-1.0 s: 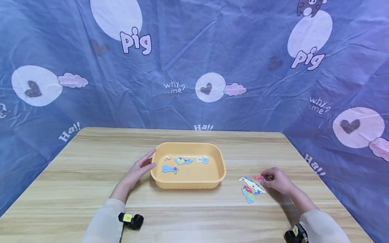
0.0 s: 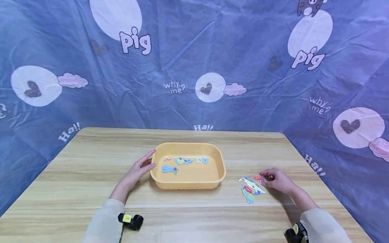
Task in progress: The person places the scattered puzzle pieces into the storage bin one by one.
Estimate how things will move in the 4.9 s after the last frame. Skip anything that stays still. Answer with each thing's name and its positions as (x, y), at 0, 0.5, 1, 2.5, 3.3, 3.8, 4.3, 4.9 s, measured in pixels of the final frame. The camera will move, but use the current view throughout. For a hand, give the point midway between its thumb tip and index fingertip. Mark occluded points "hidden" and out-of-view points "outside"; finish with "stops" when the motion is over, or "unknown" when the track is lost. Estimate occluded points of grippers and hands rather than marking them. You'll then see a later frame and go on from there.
small red puzzle piece: (259, 178) (259, 178) (259, 177) (237, 148) (216, 145) (205, 146) (194, 152) (187, 155)
right hand: (266, 181) (266, 180) (265, 180) (243, 150) (222, 147) (210, 148) (199, 153) (193, 158)

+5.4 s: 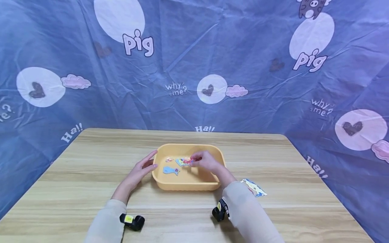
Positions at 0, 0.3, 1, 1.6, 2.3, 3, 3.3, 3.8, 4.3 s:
small red puzzle piece: (188, 162) (188, 165) (187, 168) stops
right hand: (193, 165) (193, 168) (192, 171) (191, 172) (192, 171) (199, 157) (215, 153) (241, 165) (254, 184)

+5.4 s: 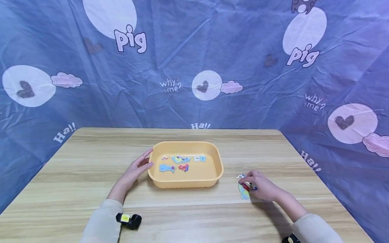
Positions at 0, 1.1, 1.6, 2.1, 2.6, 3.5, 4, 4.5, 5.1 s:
blue, green and red puzzle piece: (244, 191) (239, 188) (237, 186) (238, 182) (240, 172) (226, 157) (213, 154) (202, 154) (194, 158)
right hand: (249, 189) (245, 189) (245, 189) (246, 186) (246, 174) (232, 158) (219, 156) (208, 157) (200, 161)

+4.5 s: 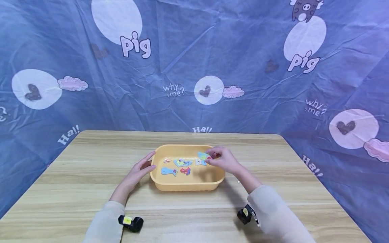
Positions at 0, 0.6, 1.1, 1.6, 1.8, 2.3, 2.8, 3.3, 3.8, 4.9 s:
blue, green and red puzzle piece: (204, 157) (196, 161) (194, 163) (194, 166) (195, 168) (196, 169) (197, 170) (196, 171) (199, 171) (199, 171)
right hand: (210, 159) (201, 164) (200, 166) (200, 170) (201, 171) (202, 172) (202, 171) (203, 172) (199, 163) (219, 155)

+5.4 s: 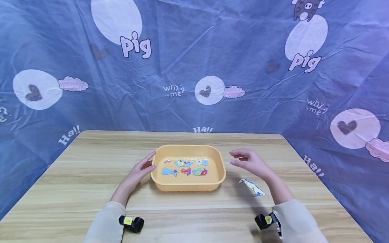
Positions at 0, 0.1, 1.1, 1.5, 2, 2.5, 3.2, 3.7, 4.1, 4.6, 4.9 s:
long white and blue puzzle piece: (252, 187) (252, 187) (252, 187) (252, 187) (251, 186) (251, 186) (251, 184) (251, 184) (250, 184) (250, 179) (249, 173)
right hand: (235, 159) (238, 162) (259, 182) (259, 189) (259, 194) (259, 194) (258, 193) (258, 192) (258, 192) (258, 187) (257, 179)

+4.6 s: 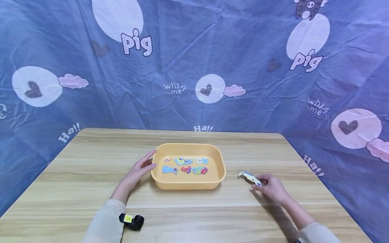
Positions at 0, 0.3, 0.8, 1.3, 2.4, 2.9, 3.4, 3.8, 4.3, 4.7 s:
long white and blue puzzle piece: (251, 178) (250, 172) (248, 160) (240, 153) (215, 147) (204, 148) (195, 151) (187, 156) (180, 161) (176, 164)
right hand: (258, 186) (257, 178) (255, 166) (247, 159) (222, 152) (211, 153) (201, 156) (193, 161) (185, 166) (181, 169)

